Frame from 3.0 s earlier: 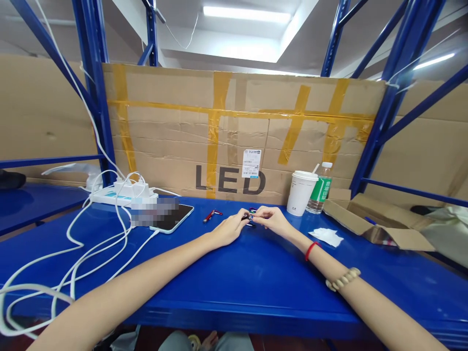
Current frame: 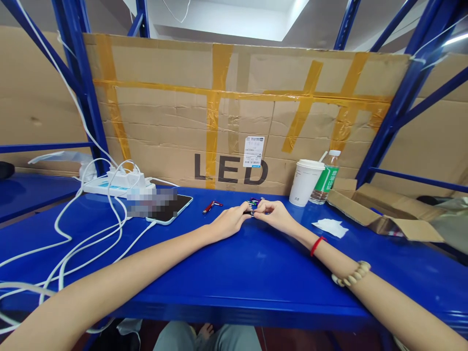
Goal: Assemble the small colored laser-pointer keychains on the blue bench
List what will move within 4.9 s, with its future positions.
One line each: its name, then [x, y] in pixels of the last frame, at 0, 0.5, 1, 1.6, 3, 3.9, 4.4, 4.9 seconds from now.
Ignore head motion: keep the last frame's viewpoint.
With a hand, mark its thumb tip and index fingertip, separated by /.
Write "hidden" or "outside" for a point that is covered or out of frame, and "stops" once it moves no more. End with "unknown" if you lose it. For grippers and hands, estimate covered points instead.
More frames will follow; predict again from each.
left hand: [250, 216]/[252, 215] [249, 211]/[249, 212] [250, 209]/[251, 209] stops
right hand: [253, 215]/[258, 218] [251, 208]/[257, 214] [253, 205]/[257, 212] [253, 205]/[257, 215] [252, 208]/[249, 206] stops

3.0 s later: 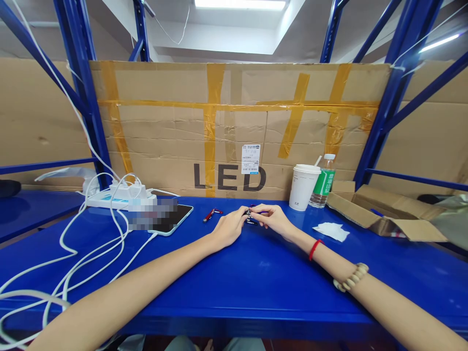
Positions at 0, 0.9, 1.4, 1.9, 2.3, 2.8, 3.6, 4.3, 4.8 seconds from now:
black laser-pointer tubes: [246, 213] [247, 214] [246, 215] [247, 213] [247, 214] [247, 214] [248, 214] [249, 223] [247, 219]
left hand: [246, 216]/[251, 214] [247, 216]/[251, 215] [247, 217]/[251, 214] [248, 217]/[251, 213] [248, 217]/[252, 214] [248, 217]/[251, 214] [248, 218]/[252, 215] [251, 225]/[253, 224] [250, 222]/[251, 221]
right hand: [251, 215]/[248, 213] [251, 215]/[247, 213] [252, 216]/[247, 214] [251, 216]/[248, 214] [251, 216]/[247, 215] [251, 216]/[247, 214] [252, 217]/[248, 216] [254, 226]/[259, 227] [251, 219]/[257, 224]

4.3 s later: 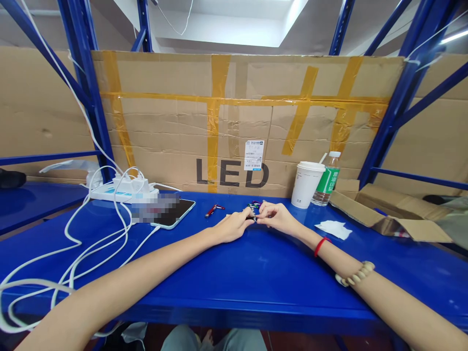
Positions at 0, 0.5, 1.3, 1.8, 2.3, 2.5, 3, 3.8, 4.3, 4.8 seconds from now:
black laser-pointer tubes: [252, 218] [250, 215] [251, 215] [249, 214] [245, 209] stops
left hand: [253, 221]/[255, 219] [252, 217]/[253, 216] [253, 218]/[256, 216] [251, 216]/[253, 214] [249, 211]/[248, 210] [248, 211]/[249, 209] [248, 210]/[248, 211] [247, 212]/[246, 211] [245, 213]/[247, 212] [246, 215]/[249, 214]
right hand: [257, 221]/[261, 223] [254, 215]/[259, 219] [255, 216]/[259, 220] [254, 216]/[253, 216] [263, 206]/[261, 204] [264, 210]/[263, 210] [256, 222]/[256, 223] [254, 222]/[252, 222] [252, 217]/[245, 209] [251, 220]/[248, 217]

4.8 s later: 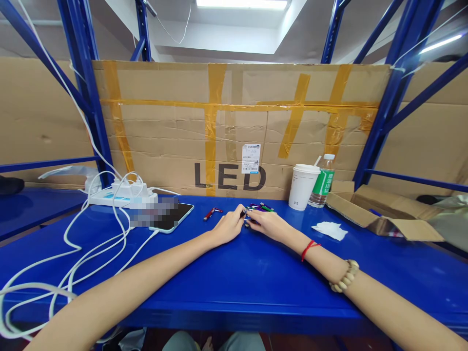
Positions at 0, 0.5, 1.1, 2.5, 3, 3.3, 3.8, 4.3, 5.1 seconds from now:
right hand: [248, 223]/[246, 220] [249, 224]/[248, 223] [248, 223]/[248, 222] [249, 218]/[241, 208] [248, 220]/[246, 218] [248, 220]/[247, 220] [247, 218]/[245, 218] [246, 220]/[246, 223] [248, 212]/[244, 213]

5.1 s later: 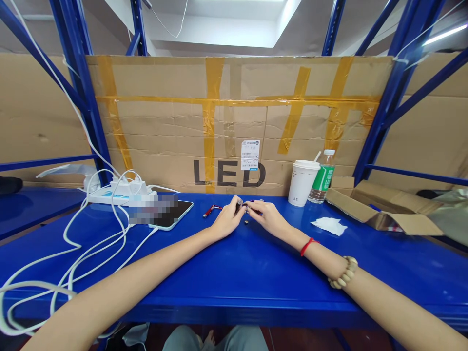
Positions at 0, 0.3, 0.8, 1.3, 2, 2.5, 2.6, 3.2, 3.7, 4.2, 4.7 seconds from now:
black laser-pointer tubes: [238, 207] [244, 208] [244, 207] [239, 204] [231, 217] [229, 207] [230, 206] [216, 215] [204, 223] [190, 233] [173, 245]
black laser-pointer body: hidden hidden hidden hidden [228, 201] [229, 202] [231, 202] [231, 206] [231, 210] [230, 212] [230, 215]
left hand: [245, 207]/[242, 208] [248, 210]/[248, 212] [249, 211]/[249, 212] [243, 206]/[246, 195] [224, 207]/[232, 198] [224, 211]/[232, 200] [227, 210]/[234, 200] [224, 214]/[228, 202] [223, 211]/[232, 199] [232, 208]/[238, 206] [265, 235]/[267, 243]
right hand: [248, 209]/[243, 210] [254, 200]/[246, 196] [251, 205]/[243, 200] [252, 203]/[244, 195] [253, 197]/[253, 207] [257, 204]/[270, 210] [257, 204]/[270, 210] [253, 205]/[266, 212] [251, 201]/[260, 211] [255, 202]/[255, 215] [260, 200]/[259, 212]

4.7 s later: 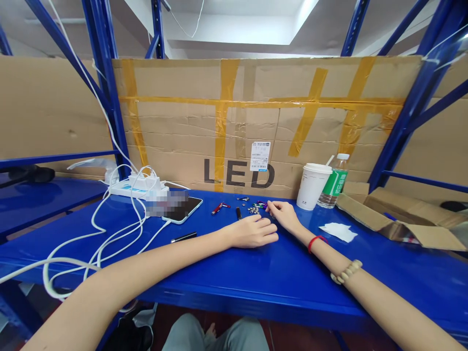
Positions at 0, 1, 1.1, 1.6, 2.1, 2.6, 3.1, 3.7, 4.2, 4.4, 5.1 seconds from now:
black laser-pointer tubes: [184, 237] [191, 238] [195, 236] [237, 193] [233, 199] [230, 203] [224, 198] [227, 199] [229, 199] [232, 200] [230, 197]
small metal keychain clip: [243, 199] [240, 199] [240, 199] [248, 195] [246, 197] [237, 206] [235, 204] [244, 202] [247, 203] [249, 203] [242, 202]
left hand: [271, 235]/[272, 243] [195, 242]/[193, 239] [197, 237]/[198, 237] [244, 192]/[244, 197] [246, 192]/[241, 201] [242, 200]/[236, 203] [236, 195]/[230, 198] [245, 197]/[234, 198] [243, 197]/[235, 198] [249, 204]/[238, 200] [240, 196]/[235, 196]

